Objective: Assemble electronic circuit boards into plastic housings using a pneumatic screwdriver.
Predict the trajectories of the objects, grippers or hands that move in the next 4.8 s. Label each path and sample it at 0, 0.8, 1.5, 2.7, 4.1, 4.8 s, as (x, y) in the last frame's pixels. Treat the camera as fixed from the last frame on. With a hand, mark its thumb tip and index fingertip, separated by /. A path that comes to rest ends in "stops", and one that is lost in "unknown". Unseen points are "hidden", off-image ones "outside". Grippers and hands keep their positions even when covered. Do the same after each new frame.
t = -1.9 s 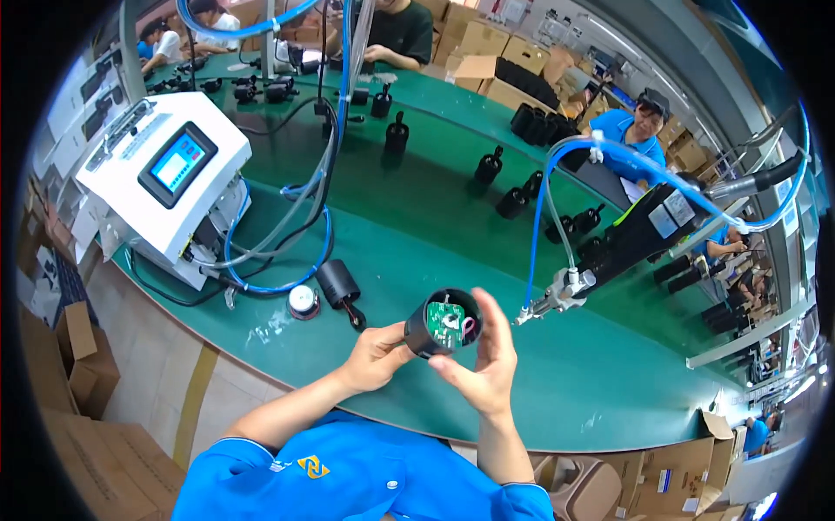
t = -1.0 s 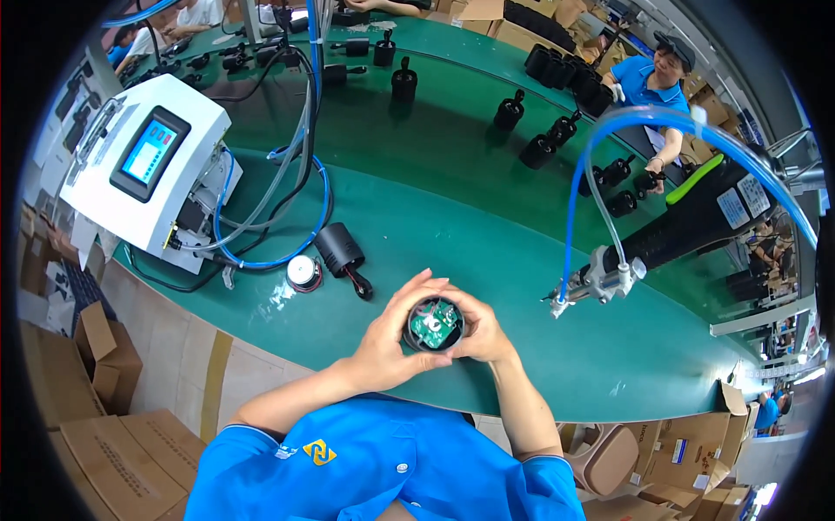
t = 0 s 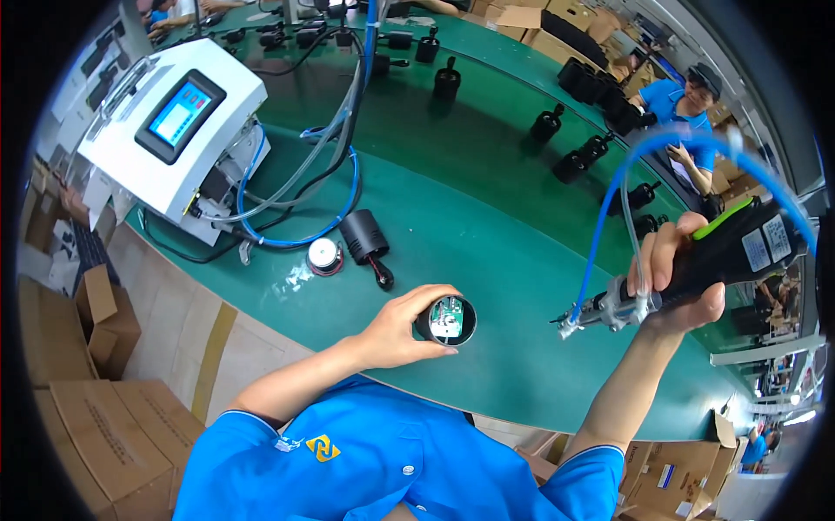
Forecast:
black cylindrical housing with circuit board: (447, 320) (470, 331) (468, 334) (445, 326) (458, 321) (438, 314)
black and green pneumatic screwdriver: (705, 260) (694, 241) (691, 242) hidden (693, 223) (685, 228)
left hand: (445, 348)/(455, 293) (465, 361)/(475, 307) (465, 364)/(475, 309) (448, 360)/(455, 303) (449, 348)/(461, 292) (439, 347)/(446, 291)
right hand: (735, 304)/(687, 212) (741, 249)/(681, 151) (730, 255)/(670, 160) unknown

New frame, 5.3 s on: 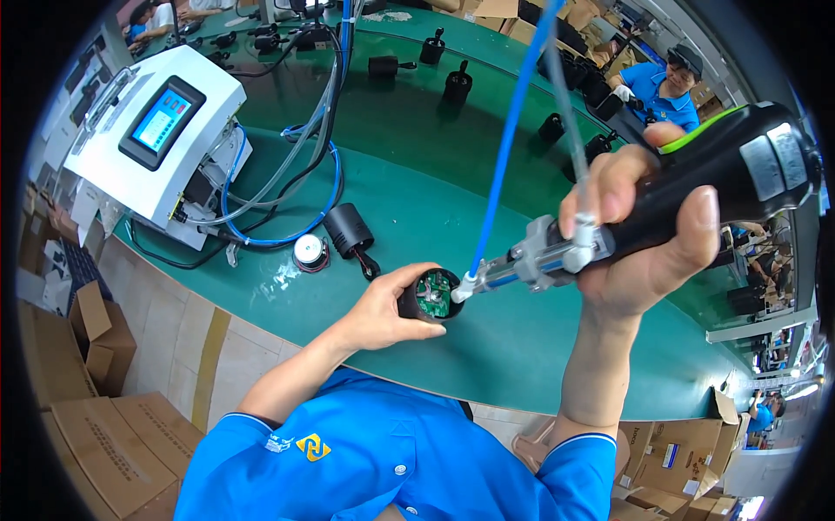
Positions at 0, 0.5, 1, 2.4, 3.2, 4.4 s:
black cylindrical housing with circuit board: (432, 296) (433, 293) (436, 296) (516, 111) (543, 140) (543, 140)
black cylindrical housing with circuit board: (348, 232) (348, 232) (348, 232) hidden (350, 240) (439, 306)
black and green pneumatic screwdriver: (671, 195) (687, 207) (679, 209) (726, 235) (694, 244) (670, 193)
left hand: (436, 333)/(440, 274) (437, 329)/(443, 272) (439, 334)/(448, 276) (512, 136)/(514, 132) (372, 212)/(328, 213) (442, 338)/(451, 280)
right hand: (709, 195)/(647, 120) (737, 215)/(673, 119) (736, 223)/(661, 117) (718, 242)/(695, 203) (709, 247)/(678, 191) (716, 192)/(652, 107)

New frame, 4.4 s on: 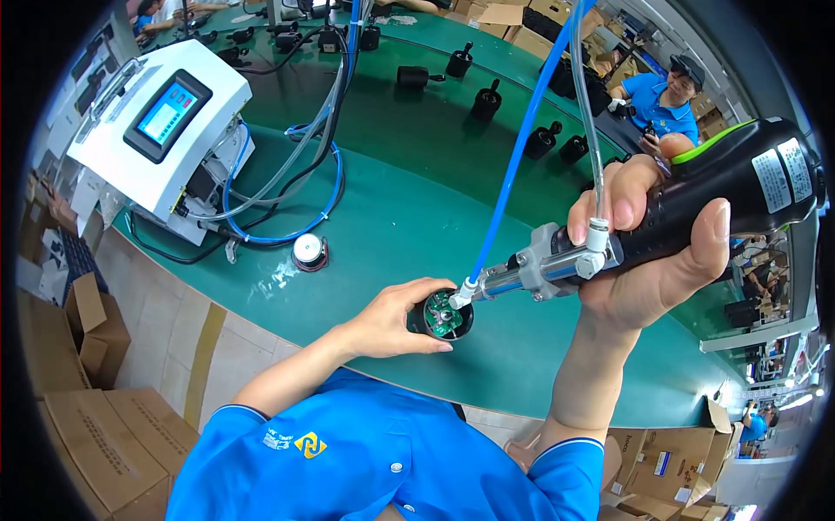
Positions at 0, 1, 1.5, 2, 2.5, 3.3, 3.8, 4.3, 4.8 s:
black cylindrical housing with circuit board: (442, 314) (438, 306) (444, 316) (440, 313) (422, 313) (429, 309) (442, 321) (446, 326) (433, 312)
black and green pneumatic screwdriver: (678, 208) (724, 201) (675, 204) (676, 213) (684, 200) (719, 205) (680, 195) (673, 200) (663, 202)
right hand: (722, 209)/(665, 124) (767, 193)/(718, 99) (724, 198)/(665, 111) (729, 215)/(662, 115) (733, 201)/(673, 104) (757, 193)/(693, 99) (742, 189)/(666, 77) (737, 198)/(659, 83) (739, 207)/(659, 91)

